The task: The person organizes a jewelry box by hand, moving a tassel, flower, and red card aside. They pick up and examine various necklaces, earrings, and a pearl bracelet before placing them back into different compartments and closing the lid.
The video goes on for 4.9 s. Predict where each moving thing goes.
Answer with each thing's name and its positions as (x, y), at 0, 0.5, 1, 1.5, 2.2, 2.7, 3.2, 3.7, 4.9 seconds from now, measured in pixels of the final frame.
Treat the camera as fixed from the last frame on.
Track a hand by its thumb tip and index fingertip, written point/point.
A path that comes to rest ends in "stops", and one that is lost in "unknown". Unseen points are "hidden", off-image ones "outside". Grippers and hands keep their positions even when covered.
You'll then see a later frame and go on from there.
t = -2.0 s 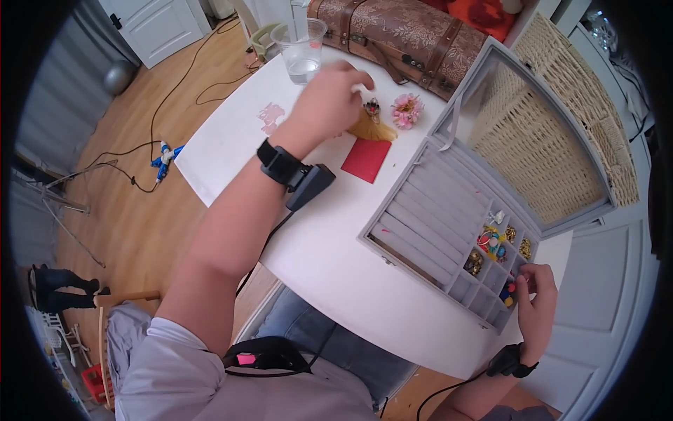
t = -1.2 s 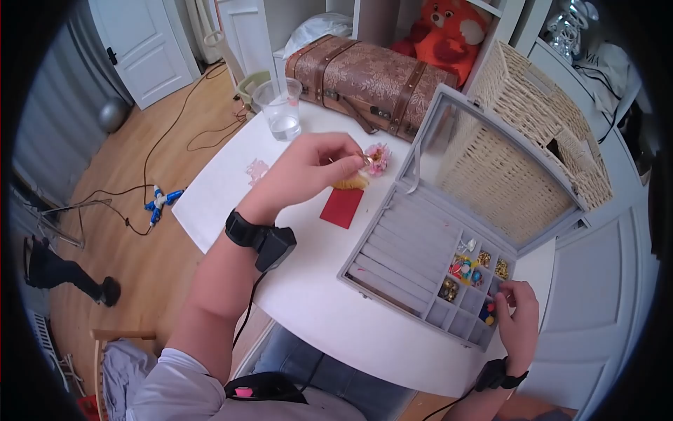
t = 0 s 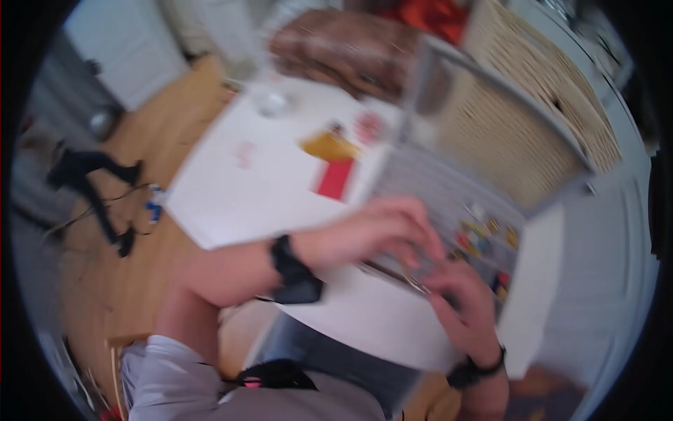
gold metal earrings: (417, 284) (443, 271) (448, 262) (456, 269) (441, 285) (443, 284) (429, 281) (424, 283) (425, 267)
left hand: (420, 229)/(422, 234) (432, 239)/(429, 242) (426, 223)/(422, 221) (429, 233)/(428, 230) (430, 280)/(435, 274) (427, 258)/(434, 253) (428, 272)/(430, 263) (427, 274)/(432, 269) (430, 238)/(427, 236)
right hand: (435, 293)/(433, 280) (447, 286)/(449, 261) (460, 271)/(459, 254) (454, 280)/(470, 261) (443, 288)/(464, 271) (433, 294)/(450, 280) (437, 291)/(442, 269) (434, 288)/(448, 277) (427, 289)/(436, 276)

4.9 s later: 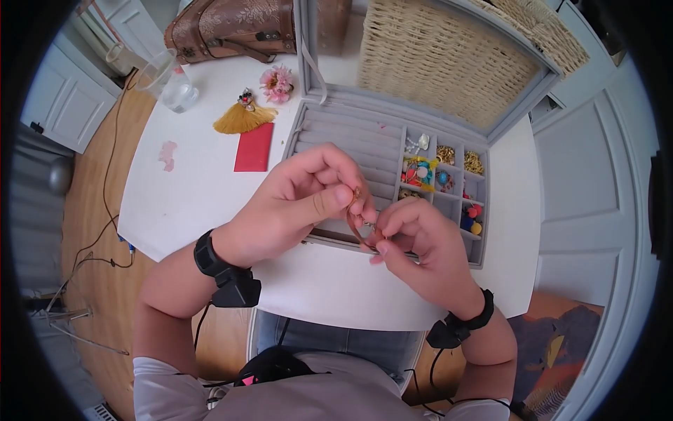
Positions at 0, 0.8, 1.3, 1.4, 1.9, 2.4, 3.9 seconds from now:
gold metal earrings: (361, 224) (372, 233) (375, 236) (374, 236) (375, 246) (389, 229) (381, 235)
left hand: (347, 190)/(348, 188) (366, 219)/(370, 213) (368, 224)/(373, 213) (366, 226)/(371, 213) (372, 239)/(365, 219) (365, 234)/(371, 217) (361, 224)/(381, 208)
right hand: (377, 248)/(384, 231) (384, 244)/(385, 223) (382, 244)/(388, 217) (382, 242)/(389, 211) (376, 250)/(386, 237) (393, 235)/(404, 223) (374, 242)/(384, 225)

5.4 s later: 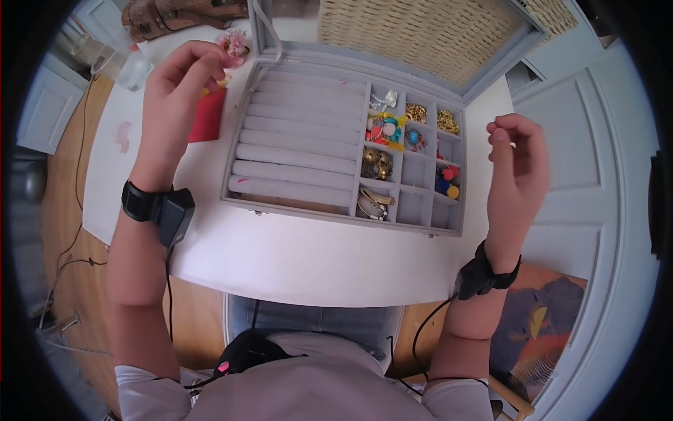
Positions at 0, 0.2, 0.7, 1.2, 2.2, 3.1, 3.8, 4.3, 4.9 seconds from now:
gold metal earrings: (373, 203) (373, 203) (373, 203) (373, 203) (373, 202) (459, 167) (418, 177) (416, 173) (410, 174)
yellow tassel earrings: (219, 83) (219, 83) (219, 83) (209, 80) (204, 106) (292, 149) (292, 155) (292, 156) (295, 151)
left hand: (210, 58)/(221, 64) (161, 45)/(171, 35) (205, 74)/(210, 45) (198, 78)/(204, 61) (197, 68)/(210, 44) (278, 141)/(305, 119) (280, 157)/(305, 134) (282, 157)/(305, 137) (281, 152)/(309, 124)
right hand: (498, 131)/(498, 121) (464, 133)/(465, 127) (436, 144)/(434, 139) (421, 151)/(421, 145) (387, 208)/(398, 190) (471, 156)/(480, 150) (418, 197)/(425, 169) (434, 183)/(424, 173) (417, 172)/(424, 169)

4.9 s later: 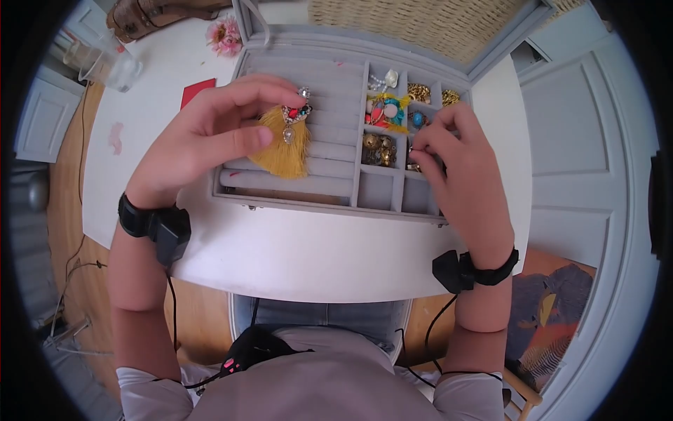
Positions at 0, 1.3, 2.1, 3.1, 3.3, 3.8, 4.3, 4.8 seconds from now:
yellow tassel earrings: (285, 139) (303, 121) (336, 105) stops
pink flower ornament: (224, 37) (224, 37) (224, 37) (224, 37) (226, 38) (231, 36) (230, 32) (199, 24)
left hand: (269, 142)/(301, 109) (310, 96)/(324, 97) (339, 83)/(340, 76) (193, 62)/(203, 29) (211, 78)/(222, 46) (213, 70)/(226, 42) (213, 65)/(222, 32) (169, 59)/(185, 38)
right hand: (422, 157)/(430, 154) (445, 144)/(451, 143) (441, 146)/(445, 146) (408, 162)/(409, 153) stops

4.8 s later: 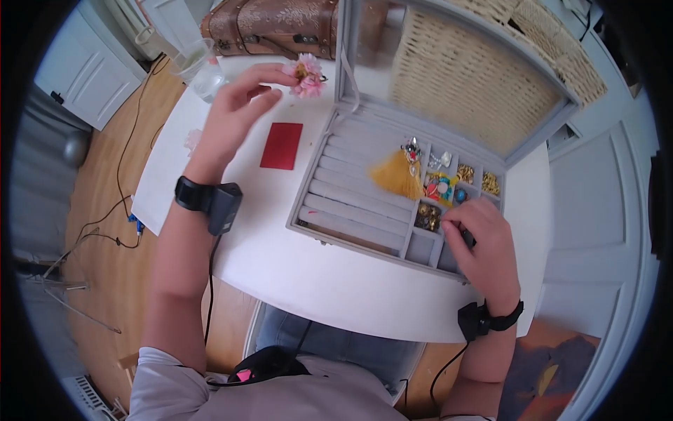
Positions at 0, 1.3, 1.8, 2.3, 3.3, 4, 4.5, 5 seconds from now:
pink flower ornament: (305, 75) (357, 136) stops
red card: (281, 145) (281, 145) (283, 134) (327, 185) (334, 202) stops
left hand: (275, 97)/(291, 83) (275, 131)/(285, 104) (269, 148)/(280, 125) (289, 194)/(316, 192) (308, 110)/(316, 111) (313, 80)/(336, 86) (316, 83)/(339, 90) (326, 84)/(339, 93)
right hand: (449, 228)/(453, 223) (446, 228)/(449, 222) (446, 226)/(448, 222) (522, 181)/(514, 180) (512, 169)/(509, 172) (507, 161)/(515, 154) (519, 168)/(513, 159) (514, 168)/(512, 159)

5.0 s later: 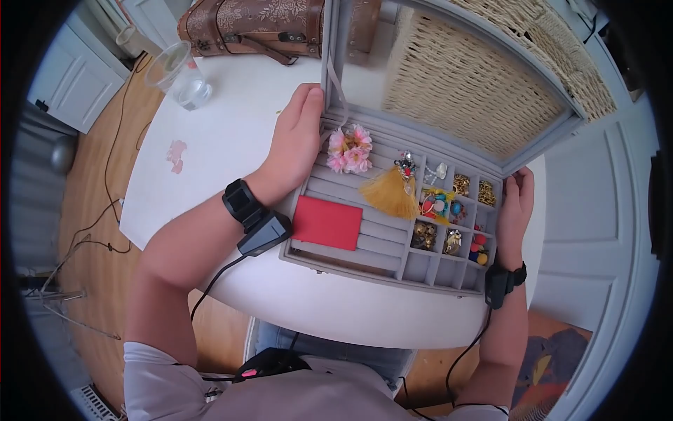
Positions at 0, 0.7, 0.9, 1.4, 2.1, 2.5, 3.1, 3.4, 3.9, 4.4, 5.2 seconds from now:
left hand: (315, 91)/(329, 98) (316, 96)/(330, 100) (317, 96)/(329, 99) (321, 102)/(332, 102) (283, 77)/(288, 55) unknown
right hand: (512, 176)/(509, 166) (511, 176)/(511, 164) (509, 178)/(509, 165) (509, 178)/(510, 166) (525, 180)/(532, 171) unknown

